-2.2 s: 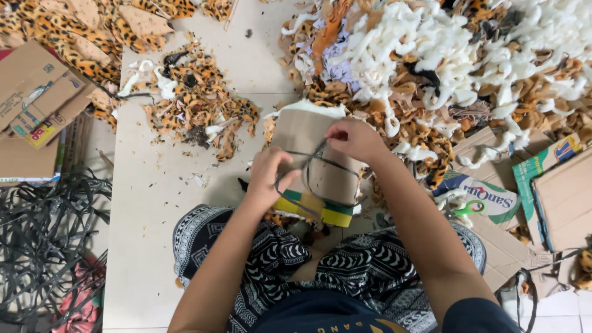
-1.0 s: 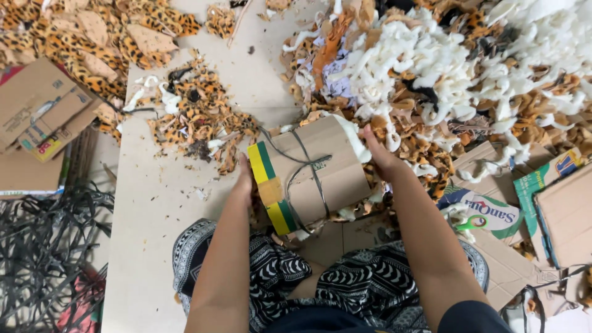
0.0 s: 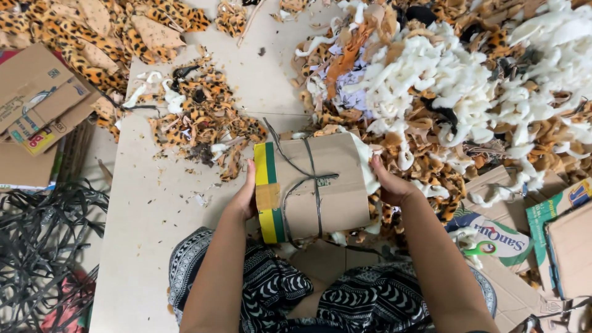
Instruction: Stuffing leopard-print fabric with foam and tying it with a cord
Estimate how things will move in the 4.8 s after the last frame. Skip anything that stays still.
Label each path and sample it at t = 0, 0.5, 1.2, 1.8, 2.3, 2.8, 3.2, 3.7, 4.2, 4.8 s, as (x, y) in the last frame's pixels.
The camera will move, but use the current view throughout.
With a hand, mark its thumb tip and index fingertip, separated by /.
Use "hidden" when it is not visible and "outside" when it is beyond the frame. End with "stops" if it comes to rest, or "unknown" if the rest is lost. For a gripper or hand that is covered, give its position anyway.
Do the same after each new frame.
cardboard-wrapped bundle of leopard fabric and foam: (314, 187) (311, 187) (315, 188) (314, 184) (314, 189) (314, 196) (311, 185) (309, 191) (304, 204) (298, 184)
black cord: (356, 248) (356, 248) (356, 248) (356, 248) (356, 248) (356, 248) (359, 232) (457, 200) (459, 144) (386, 191)
left hand: (261, 141)/(261, 168) (264, 145)/(258, 165) (271, 153)/(254, 167) (304, 167)/(295, 148) (318, 183)/(318, 173) (309, 184)/(315, 174) (309, 173)/(310, 165) (311, 186)/(302, 177) (385, 213)/(387, 226) (312, 177)/(305, 176)
right hand: (374, 154)/(362, 170) (337, 167)/(345, 176) (337, 149)/(351, 162) (328, 165)/(340, 141) (374, 157)/(374, 137) (351, 206)/(373, 180) (369, 269)/(374, 256) (495, 157)/(473, 166) (580, 91)/(585, 99) (383, 163)/(378, 151)

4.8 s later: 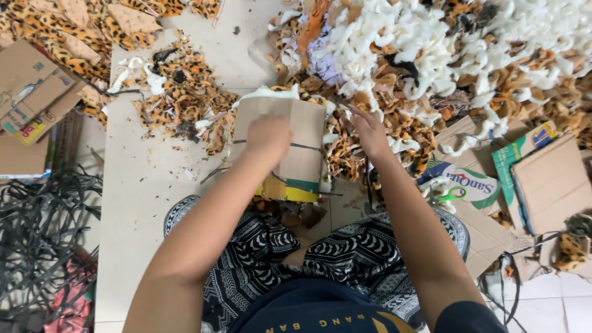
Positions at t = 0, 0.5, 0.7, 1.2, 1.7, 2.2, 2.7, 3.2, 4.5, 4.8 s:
cardboard-wrapped bundle of leopard fabric and foam: (279, 145) (277, 145) (275, 146) (275, 113) (282, 116) (291, 125) stops
black cord: (364, 148) (359, 153) (348, 119) (316, 157) (307, 200) (330, 212) (325, 204) (325, 192) (329, 194) (317, 204)
left hand: (290, 135)/(284, 136) (293, 142)/(294, 142) (286, 143)/(286, 148) (282, 99)/(267, 111) (307, 100)/(293, 104) (322, 115)/(312, 114) (314, 182)/(328, 174) (300, 210)/(310, 200) (316, 216)/(315, 215) (309, 231)/(319, 230)
right hand: (355, 116)/(351, 107) (359, 118)/(350, 112) (353, 127)/(352, 116) (310, 162)/(313, 154) (313, 184)/(313, 183) (322, 202)/(323, 202) (326, 193)/(320, 183) (327, 188)/(324, 184) (337, 188)/(330, 186) (320, 198)/(312, 195)

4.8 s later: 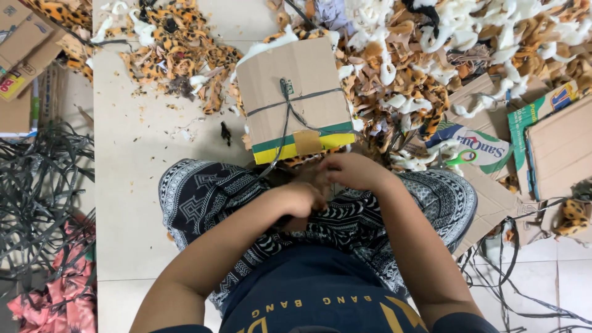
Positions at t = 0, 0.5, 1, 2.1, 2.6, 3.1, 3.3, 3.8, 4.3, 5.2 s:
cardboard-wrapped bundle of leopard fabric and foam: (294, 98) (294, 98) (294, 98) (294, 98) (311, 95) (321, 107) stops
black cord: (320, 180) (307, 136) (303, 129) (268, 34) (299, 49) (329, 50) outside (369, 52) (354, 91) (355, 31)
left hand: (313, 207)/(322, 207) (301, 146)/(306, 130) (286, 109)/(287, 108) (256, 17)/(263, 23) (292, 45)/(293, 43) outside/(331, 17) (324, 2)/(308, 7) (359, 44)/(362, 55) (362, 44)/(353, 48) (359, 48)/(342, 69)
right hand: (327, 175)/(318, 171) (316, 150)/(308, 153) (319, 29)/(318, 28) (370, 64)/(365, 61) (403, 30)/(400, 21) (428, 49)/(448, 21) (411, 12)/(411, 9) (394, 56)/(393, 54) (351, 43)/(351, 60) outside

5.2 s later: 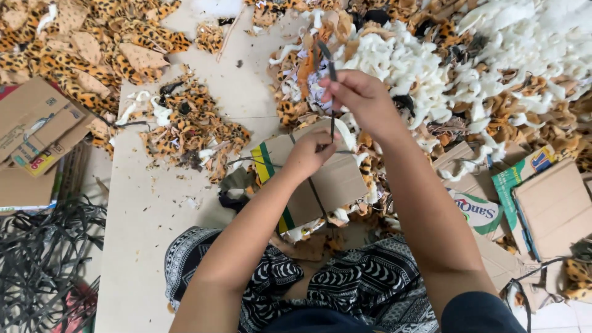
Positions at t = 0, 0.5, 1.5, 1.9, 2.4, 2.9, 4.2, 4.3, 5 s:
cardboard-wrapped bundle of leopard fabric and foam: (311, 180) (311, 180) (311, 172) (311, 179) (312, 176) (304, 171) stops
black cord: (333, 125) (331, 115) (344, 150) (342, 163) (350, 147) (337, 117) (338, 149) (340, 151) (334, 135)
left hand: (339, 135)/(325, 153) (342, 122)/(335, 118) (328, 147)/(324, 163) (326, 141)/(325, 158) (350, 150)/(349, 150) (341, 122)/(343, 131) (326, 146)/(324, 159) (328, 146)/(329, 154) (329, 146)/(323, 161)
right hand: (330, 87)/(323, 82) (324, 147)/(326, 145) (364, 130)/(359, 141) (374, 147)/(369, 154) (350, 124)/(348, 128) (327, 155)/(330, 152) (368, 145)/(359, 148) (362, 147)/(354, 150) (331, 164)/(331, 143)

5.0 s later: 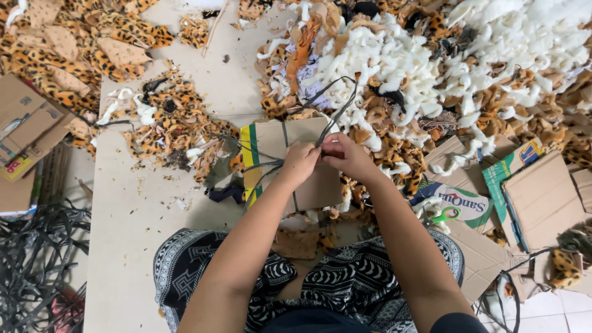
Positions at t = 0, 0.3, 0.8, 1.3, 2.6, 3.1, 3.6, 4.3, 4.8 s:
cardboard-wrapped bundle of leopard fabric and foam: (293, 167) (293, 167) (293, 167) (293, 167) (295, 165) (295, 167) (296, 172) (288, 161) (284, 158)
black cord: (326, 134) (322, 143) (315, 146) (328, 149) (327, 153) (323, 156) (315, 168) (317, 197) (309, 196)
left hand: (321, 145)/(315, 161) (320, 149)/(318, 155) (319, 154)/(319, 149) (319, 159)/(319, 155) (313, 157)/(315, 168) (308, 169)/(307, 181) (270, 149)/(249, 162) (236, 154)/(205, 145) (281, 142)/(279, 117)
right hand: (323, 163)/(322, 143) (323, 154)/(324, 148) (326, 152)/(321, 148) (330, 154)/(325, 154) (341, 126)/(348, 131) (337, 125)/(345, 131) (320, 155)/(343, 151) (373, 165)/(374, 147) (291, 135)/(290, 118)

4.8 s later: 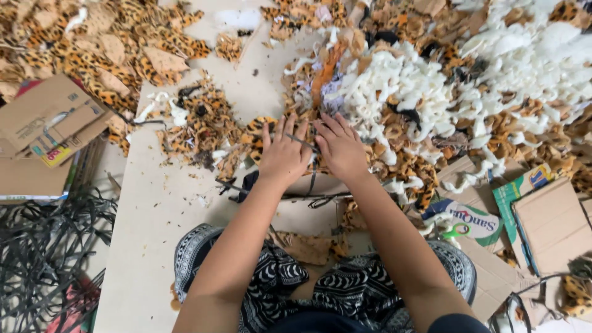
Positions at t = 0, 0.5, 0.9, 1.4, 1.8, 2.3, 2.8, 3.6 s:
cardboard-wrapped bundle of leopard fabric and foam: (308, 159) (316, 161) (310, 153) (302, 170) (297, 166) (300, 171) (309, 175) (309, 174)
black cord: (328, 197) (335, 199) (320, 195) (309, 208) (301, 206) (299, 211) (307, 207) (296, 208)
left hand: (307, 144)/(306, 122) (326, 188)/(314, 124) (293, 189)/(265, 125) (296, 150)/(283, 124) (292, 153)/(273, 136) (281, 157)/(270, 139) (264, 215)/(242, 154) (259, 150)/(253, 127)
right hand: (316, 139)/(315, 125) (411, 158)/(415, 144) (345, 176)/(350, 136) (321, 150)/(321, 130) (297, 154)/(297, 131) (294, 160)/(298, 139) (358, 194)/(360, 164) (296, 207)/(306, 147)

